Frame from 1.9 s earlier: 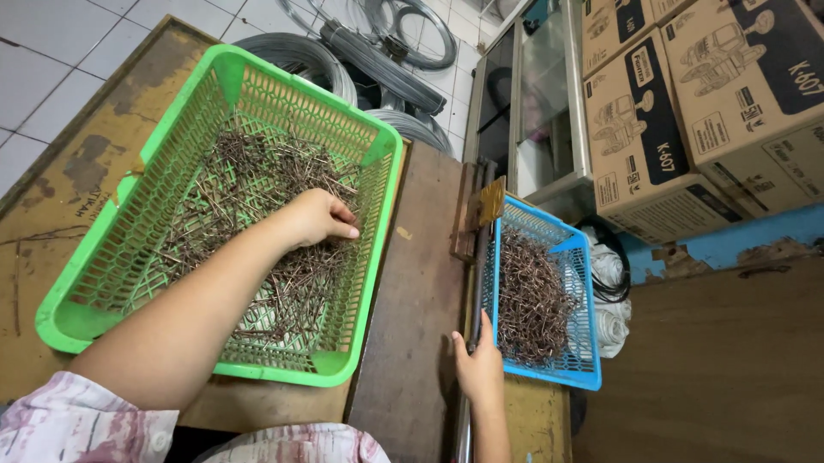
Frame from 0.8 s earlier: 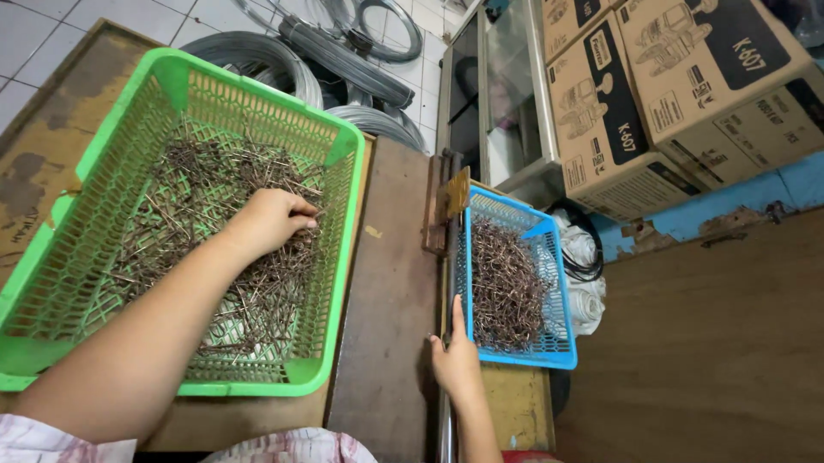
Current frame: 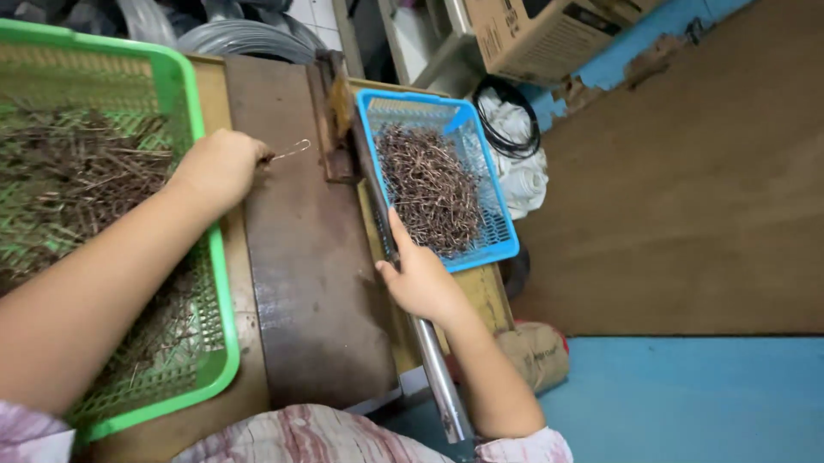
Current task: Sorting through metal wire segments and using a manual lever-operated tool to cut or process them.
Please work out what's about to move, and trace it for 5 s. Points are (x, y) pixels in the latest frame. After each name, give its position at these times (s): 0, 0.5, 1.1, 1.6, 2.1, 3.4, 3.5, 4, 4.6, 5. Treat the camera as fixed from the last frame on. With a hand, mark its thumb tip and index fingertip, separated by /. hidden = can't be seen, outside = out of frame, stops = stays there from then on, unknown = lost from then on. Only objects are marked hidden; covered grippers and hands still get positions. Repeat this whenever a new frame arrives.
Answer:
long steel lever handle: (391, 244) (394, 239) (393, 239) (384, 241) (381, 243) (380, 250) (378, 248) (375, 256) stops
hooked copper wire segment: (290, 152) (315, 137) (341, 138) (346, 136) (346, 134) (344, 135) (344, 135) (344, 135) hidden hidden
left hand: (262, 169)/(263, 166) (292, 145)/(294, 138) (323, 138)/(332, 129) (327, 136)/(334, 130) (330, 144)/(326, 114) (434, 236)/(433, 205) (433, 234)/(433, 204) (431, 241)/(428, 212) (428, 245)/(431, 213) (427, 246)/(429, 214)
right hand: (379, 268)/(389, 209) (381, 266)/(391, 208) (381, 264)/(394, 211) (375, 265)/(388, 214) (374, 266)/(387, 216) (361, 265)/(380, 264) (368, 266)/(383, 269) (372, 270)/(381, 280) stops

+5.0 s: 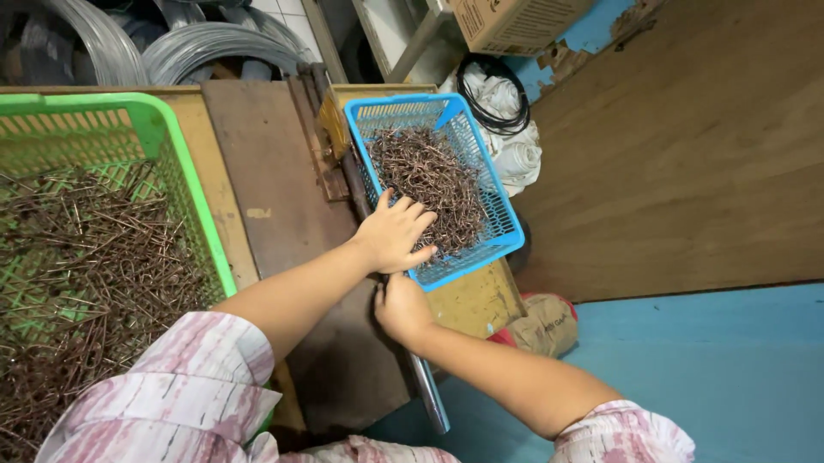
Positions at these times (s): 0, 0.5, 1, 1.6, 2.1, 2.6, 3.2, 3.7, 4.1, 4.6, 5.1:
long steel lever handle: (381, 268) (380, 257) (376, 256) (377, 259) (396, 254) (407, 248) (384, 265) (383, 264) (385, 263) (384, 263) (385, 252)
hooked copper wire segment: hidden hidden (324, 145) (325, 149) (330, 157) (338, 176) (343, 174) (330, 212) hidden hidden hidden
left hand: (434, 251)/(432, 218) (360, 148)/(343, 120) (316, 136)/(318, 134) (315, 150)/(313, 150) (321, 158)/(321, 158) (318, 190)/(315, 184) (330, 190)/(336, 186) (319, 216)/(321, 218) (332, 221)/(287, 125) (277, 280)/(271, 250) (181, 259)/(114, 219)
right hand: (379, 282)/(389, 290) (374, 285)/(381, 238) (374, 287)/(378, 236) (374, 292)/(380, 237) (388, 288)/(390, 226) (399, 281)/(408, 211) (370, 287)/(385, 239) (372, 284)/(386, 237) (372, 284)/(387, 238) (370, 284)/(384, 238) (374, 269)/(386, 225)

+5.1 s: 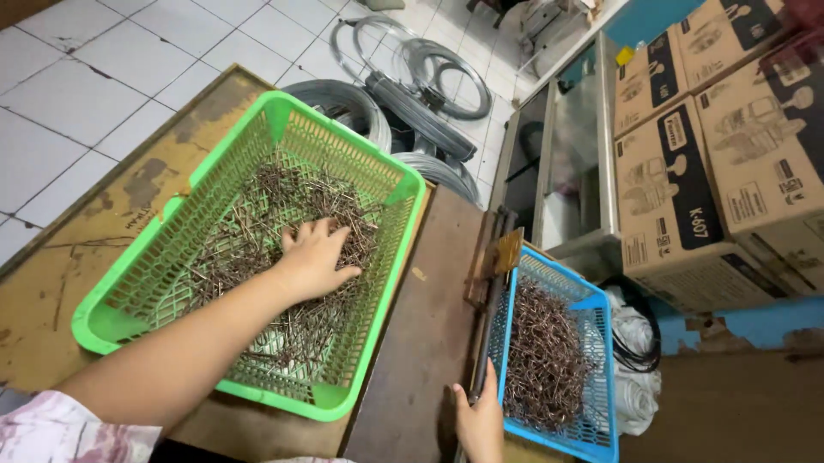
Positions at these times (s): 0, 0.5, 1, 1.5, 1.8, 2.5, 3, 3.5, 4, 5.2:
left hand: (363, 272)/(350, 227) (358, 303)/(342, 248) (358, 290)/(351, 265) (365, 255)/(351, 260) (363, 232)/(354, 231) (355, 224)/(354, 227) (362, 244)/(363, 237) (363, 243)/(371, 234) (353, 245)/(366, 240) (355, 243)/(361, 232)

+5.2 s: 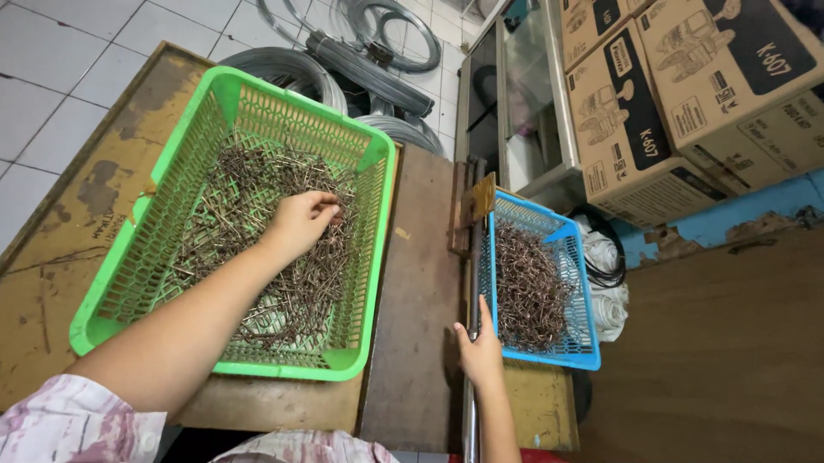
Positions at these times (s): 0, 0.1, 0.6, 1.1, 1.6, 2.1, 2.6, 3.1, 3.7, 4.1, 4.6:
long steel lever handle: (472, 319) (473, 318) (472, 321) (474, 321) (474, 320) (474, 322) (475, 319) (487, 321) (494, 319) (493, 320) (484, 320)
hooked copper wire segment: hidden hidden hidden hidden hidden (355, 224) (386, 243) (419, 224) (443, 217) (457, 222) (469, 227)
left hand: (336, 211)/(338, 199) (336, 212)/(339, 200) (343, 222)/(338, 198) (344, 219)/(348, 204) (344, 212)/(346, 200) (353, 238)/(357, 219) (367, 260)/(376, 250) (411, 232)/(406, 229) (422, 216)/(428, 213) (443, 221)/(449, 220) (451, 224)/(456, 219)
right hand: (458, 327)/(481, 295) (458, 325)/(481, 294) (458, 327)/(480, 297) (458, 326)/(482, 297) (458, 327)/(482, 296) (459, 329)/(482, 298) (457, 333)/(481, 295) (468, 337)/(489, 289) (480, 338)/(500, 286) (479, 335)/(503, 290) (473, 340)/(494, 297)

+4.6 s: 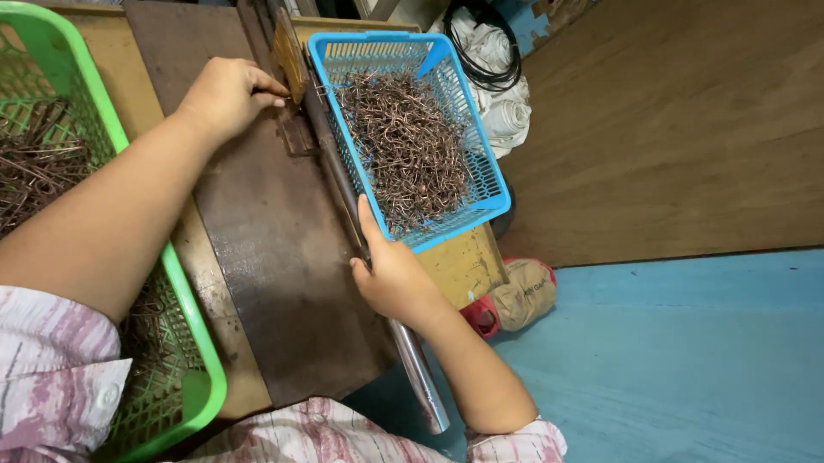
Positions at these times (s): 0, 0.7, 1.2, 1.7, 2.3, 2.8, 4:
long steel lever handle: (360, 231) (359, 232) (356, 233) (353, 225) (348, 224) stops
hooked copper wire segment: (306, 95) (305, 96) (288, 96) (288, 96) (288, 96) hidden hidden
left hand: (281, 102)/(285, 91) (282, 101)/(285, 91) (367, 145)/(368, 127) (418, 201)/(412, 162) (410, 202)/(406, 165) (403, 206)/(405, 169) (405, 208)/(403, 169)
right hand: (355, 263)/(363, 195) (354, 264)/(360, 199) (349, 257)/(361, 213) (337, 256)/(358, 241) (343, 254)/(358, 243) (346, 253)/(356, 246) (347, 253)/(354, 240)

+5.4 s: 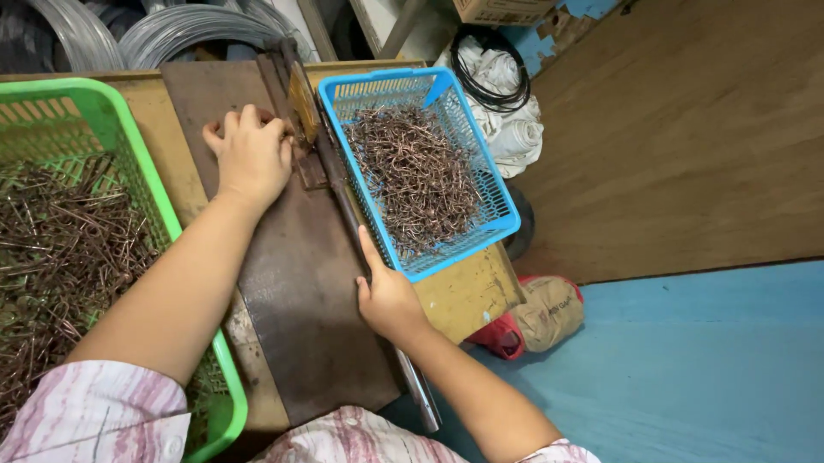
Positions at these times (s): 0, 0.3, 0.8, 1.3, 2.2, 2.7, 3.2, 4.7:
long steel lever handle: (362, 251) (361, 252) (383, 243) (369, 258) stops
hooked copper wire segment: (300, 139) (300, 139) (301, 154) (312, 167) hidden hidden hidden hidden
left hand: (286, 144)/(281, 139) (288, 143)/(284, 138) (284, 167)/(283, 159) (296, 191)/(297, 187) (310, 172)/(229, 72) (266, 244)/(258, 210) (157, 251)/(75, 216) (134, 288)/(130, 259)
right hand: (361, 282)/(361, 227) (360, 284)/(361, 226) (371, 269)/(378, 193) (358, 291)/(369, 226) (355, 284)/(369, 229) (355, 284)/(369, 227) (356, 277)/(370, 224) (355, 271)/(369, 219)

